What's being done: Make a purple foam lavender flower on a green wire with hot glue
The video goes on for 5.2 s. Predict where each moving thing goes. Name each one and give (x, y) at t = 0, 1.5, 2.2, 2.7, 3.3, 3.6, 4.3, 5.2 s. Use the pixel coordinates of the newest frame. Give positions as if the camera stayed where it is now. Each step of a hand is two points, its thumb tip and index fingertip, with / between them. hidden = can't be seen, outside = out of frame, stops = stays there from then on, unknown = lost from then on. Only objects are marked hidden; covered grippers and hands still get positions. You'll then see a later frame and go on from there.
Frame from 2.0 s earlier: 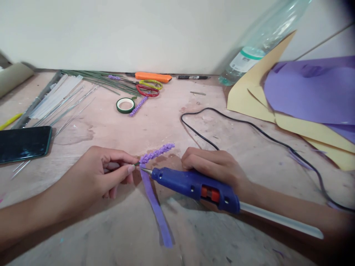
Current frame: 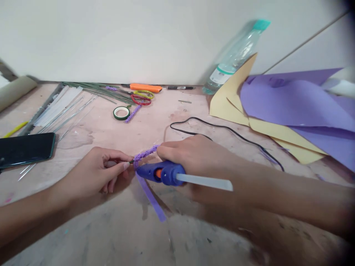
blue hot glue gun: (161, 173) (189, 134) stops
purple foam lavender on green wire: (137, 159) (149, 142) (142, 153) (139, 154) stops
right hand: (175, 177)/(170, 172) (153, 138)/(164, 155) (147, 148)/(151, 164) (144, 152)/(145, 162) (143, 154)/(145, 168) (142, 158)/(148, 168) (143, 154)/(142, 167) (144, 151)/(147, 166)

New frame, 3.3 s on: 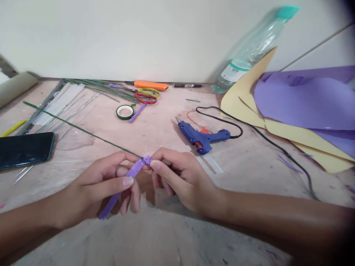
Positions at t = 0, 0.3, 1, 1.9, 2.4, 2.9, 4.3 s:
left hand: (137, 177)/(148, 170) (136, 178)/(147, 172) (136, 178)/(142, 180) (134, 175)/(141, 180) (135, 176)/(139, 179) (138, 177)/(140, 184) (134, 174)/(133, 186)

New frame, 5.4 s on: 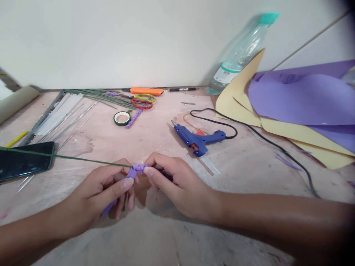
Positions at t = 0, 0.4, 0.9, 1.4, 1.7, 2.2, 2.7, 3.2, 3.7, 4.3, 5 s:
blue hot glue gun: (195, 140) (195, 140) (195, 140) (195, 140) (195, 140) (195, 140) (193, 156) (192, 177) (182, 183) stops
purple foam lavender on green wire: (136, 168) (135, 170) (136, 182) (133, 184) (141, 171) stops
left hand: (136, 180)/(133, 202) (135, 180)/(132, 199) (134, 179)/(129, 201) (136, 182)/(131, 204) (133, 215)/(136, 222) (124, 180)/(133, 181) (127, 178)/(132, 187) stops
right hand: (142, 167)/(147, 181) (141, 172)/(144, 180) (141, 187)/(142, 191) (140, 189)/(138, 191) (152, 171)/(150, 176) (168, 155)/(160, 152) unknown

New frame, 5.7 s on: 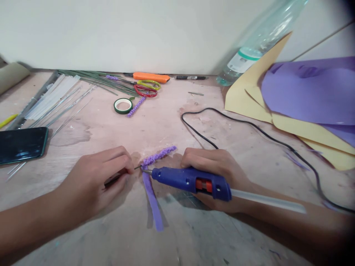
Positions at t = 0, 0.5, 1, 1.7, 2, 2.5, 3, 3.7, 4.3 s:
blue hot glue gun: (192, 181) (192, 181) (194, 184) (196, 187) (195, 187) (187, 182) (198, 187) (211, 141) (213, 138)
purple foam lavender on green wire: (144, 163) (144, 163) (144, 163) (144, 163) (144, 163) (144, 164) (144, 164) (150, 176) (149, 155)
left hand: (126, 171)/(128, 181) (126, 172)/(129, 180) (127, 171)/(130, 179) (125, 172)/(129, 180) (126, 171)/(129, 179) (127, 171)/(129, 179) (126, 171)/(127, 180) (128, 170)/(129, 179) (124, 174)/(124, 168)
right hand: (184, 185)/(190, 178) (184, 185)/(191, 178) (185, 186)/(193, 180) (187, 191)/(193, 182) (187, 191)/(195, 183) (187, 180)/(205, 184) (223, 189)/(214, 209) (198, 144)/(185, 136) (154, 150)/(166, 172)

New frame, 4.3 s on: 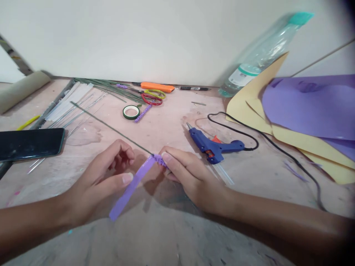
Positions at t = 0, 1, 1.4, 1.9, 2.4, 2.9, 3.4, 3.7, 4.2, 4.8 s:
left hand: (134, 173)/(133, 168) (142, 176)/(156, 163) (143, 171)/(156, 162) (143, 173)/(155, 165) (144, 172)/(157, 161) (142, 170)/(153, 167) (142, 170)/(153, 167) (142, 170)/(154, 164) (142, 170)/(154, 164) (142, 171)/(148, 175)
right hand: (160, 154)/(170, 174) (156, 160)/(159, 170) (155, 163)/(163, 168) (156, 158)/(157, 174) (156, 160)/(157, 170) (158, 156)/(154, 171) (156, 158)/(160, 172) (157, 159)/(160, 172) (155, 160)/(156, 170) (156, 158)/(158, 168)

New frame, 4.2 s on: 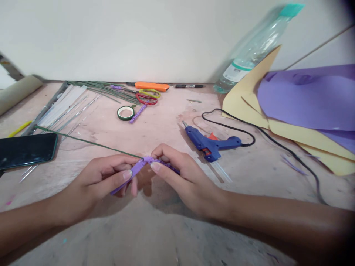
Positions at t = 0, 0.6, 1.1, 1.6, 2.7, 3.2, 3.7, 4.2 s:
purple foam lavender on green wire: (145, 160) (145, 160) (144, 158) (145, 158) (143, 161) (143, 160) (142, 160) (140, 166)
left hand: (136, 173)/(148, 165) (136, 173)/(144, 177) (137, 171)/(148, 164) (138, 170)/(149, 166) (135, 171)/(138, 180) (136, 169)/(140, 179) (135, 170)/(139, 168) (137, 169)/(137, 172)
right hand: (149, 161)/(151, 172) (151, 159)/(153, 169) (149, 161)/(153, 169) (151, 158)/(152, 172) (149, 161)/(148, 177) (148, 162)/(153, 172) (147, 165)/(155, 172) (146, 170)/(151, 177)

